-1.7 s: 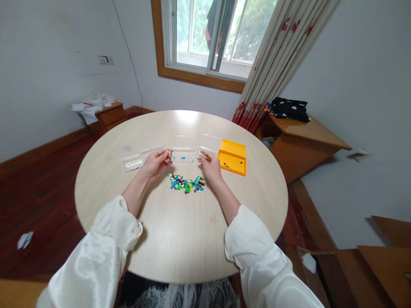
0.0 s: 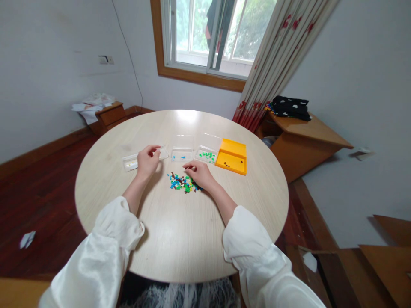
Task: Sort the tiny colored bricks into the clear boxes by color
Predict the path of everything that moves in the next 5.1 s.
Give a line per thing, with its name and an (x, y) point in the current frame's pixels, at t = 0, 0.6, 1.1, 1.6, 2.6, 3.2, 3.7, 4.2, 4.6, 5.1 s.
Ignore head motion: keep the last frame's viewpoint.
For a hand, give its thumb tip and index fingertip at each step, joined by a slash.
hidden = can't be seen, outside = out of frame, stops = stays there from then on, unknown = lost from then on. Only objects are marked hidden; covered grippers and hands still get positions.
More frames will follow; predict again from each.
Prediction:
small brown brick: (185, 169) (189, 164) (230, 150) hidden hidden hidden hidden hidden hidden hidden
small brown brick: hidden hidden hidden (173, 174) (174, 161) (181, 163) (184, 163) (214, 149) (228, 150) (227, 152)
left hand: (158, 151)/(161, 149) (173, 160)/(175, 161) (175, 165)/(176, 167) (171, 173)/(173, 174) (177, 162)/(174, 163) (182, 165)/(177, 162) (181, 163)/(175, 162) (141, 156)/(139, 159) (144, 183)/(141, 181) (147, 182)/(146, 185)
right hand: (187, 170)/(182, 169) (189, 163)/(187, 166) (228, 147)/(225, 149) (237, 148)/(237, 147) (222, 149)/(219, 147) (185, 166)/(180, 161) (187, 164)/(184, 165) (216, 151)/(213, 150) (228, 152)/(227, 151) (229, 153)/(227, 153)

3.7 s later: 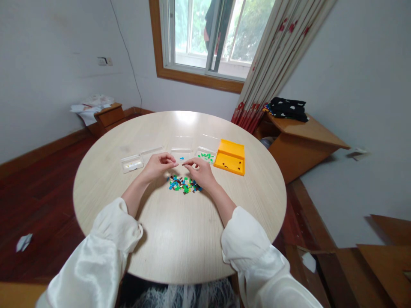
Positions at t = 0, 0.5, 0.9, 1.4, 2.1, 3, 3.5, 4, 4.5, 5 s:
small brown brick: (182, 164) (213, 150) (226, 151) (226, 153) hidden hidden hidden hidden hidden hidden
small brown brick: hidden hidden hidden hidden hidden hidden hidden (176, 179) (182, 169) (198, 155)
left hand: (180, 164)/(173, 163) (140, 157)/(138, 160) (143, 184)/(140, 182) (146, 183)/(145, 186) (173, 155)/(171, 154) (151, 144)/(151, 155) (152, 151)/(153, 150) (159, 152)/(160, 151) (168, 155)/(169, 155) (180, 170)/(179, 172)
right hand: (186, 165)/(182, 166) (214, 152)/(212, 151) (227, 153)/(225, 152) (227, 154)/(226, 153) (232, 155)/(230, 150) (209, 158)/(204, 155) (192, 166)/(187, 166) (177, 183)/(174, 180) (184, 170)/(180, 168) (199, 156)/(201, 149)

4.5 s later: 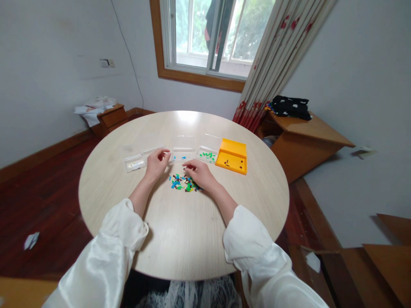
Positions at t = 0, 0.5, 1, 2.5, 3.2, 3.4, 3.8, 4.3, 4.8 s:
small brown brick: (184, 169) (200, 155) hidden hidden hidden hidden hidden hidden hidden
small brown brick: hidden hidden hidden hidden hidden hidden hidden (180, 176) (183, 160)
left hand: (170, 154)/(171, 154) (182, 169)/(181, 171) (181, 170)/(180, 172) (184, 161)/(179, 158) (179, 159)/(172, 167) (177, 168)/(174, 171) (179, 175)/(180, 176) (180, 177)/(180, 178) (185, 163)/(179, 160)
right hand: (186, 169)/(181, 167) (201, 155)/(203, 148) (229, 151)/(232, 144) (195, 161)/(190, 157) (221, 149)/(219, 149) (233, 150)/(233, 147) (233, 151)/(236, 144) (230, 151)/(232, 145) (186, 165)/(183, 160)

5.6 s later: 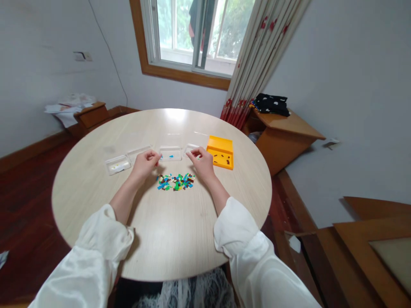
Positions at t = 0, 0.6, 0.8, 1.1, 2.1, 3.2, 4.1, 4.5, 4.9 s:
left hand: (162, 155)/(158, 160) (165, 174)/(163, 175) (164, 175)/(164, 176) (164, 176)/(163, 176) (173, 161)/(171, 164) (163, 157)/(161, 166) (172, 172)/(173, 174) (163, 153)/(159, 161) (160, 148)/(156, 158)
right hand: (188, 153)/(191, 155) (221, 143)/(221, 142) (219, 144)/(219, 142) (215, 145)/(215, 142) (170, 165)/(168, 163) (225, 145)/(223, 141) (216, 146)/(214, 143) (214, 146)/(212, 144) (206, 148)/(203, 146)

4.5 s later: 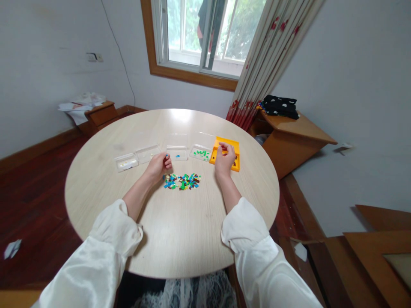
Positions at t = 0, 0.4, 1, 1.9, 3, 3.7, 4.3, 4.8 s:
tiny blue brick: (168, 157) (165, 153) (166, 149) (168, 156) stops
left hand: (171, 152)/(167, 160) (167, 147)/(164, 157) (166, 151)/(166, 148) (174, 174)/(176, 175) (180, 160)/(174, 153) (168, 152)/(171, 155) (184, 170)/(185, 173) (182, 175)/(187, 178)
right hand: (221, 147)/(219, 145) (213, 149)/(210, 147) (211, 150)/(208, 148) (211, 150)/(207, 149) (192, 156)/(188, 153) (200, 149)/(198, 154) (208, 151)/(205, 148) (207, 152)/(207, 143)

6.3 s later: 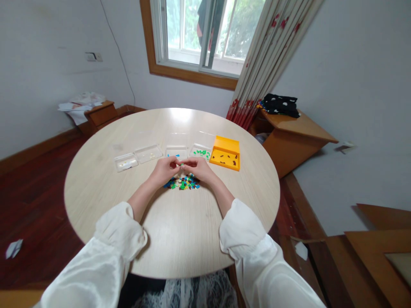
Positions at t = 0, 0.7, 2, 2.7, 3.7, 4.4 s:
left hand: (181, 167)/(180, 168) (177, 164)/(178, 165) (176, 157)/(172, 154) (179, 160)/(178, 158) (181, 176)/(188, 177) (177, 173)/(180, 175)
right hand: (182, 167)/(179, 164) (205, 151)/(205, 145) (195, 153)/(193, 150) (186, 159)/(183, 160) (204, 152)/(206, 142) (197, 153)/(196, 147)

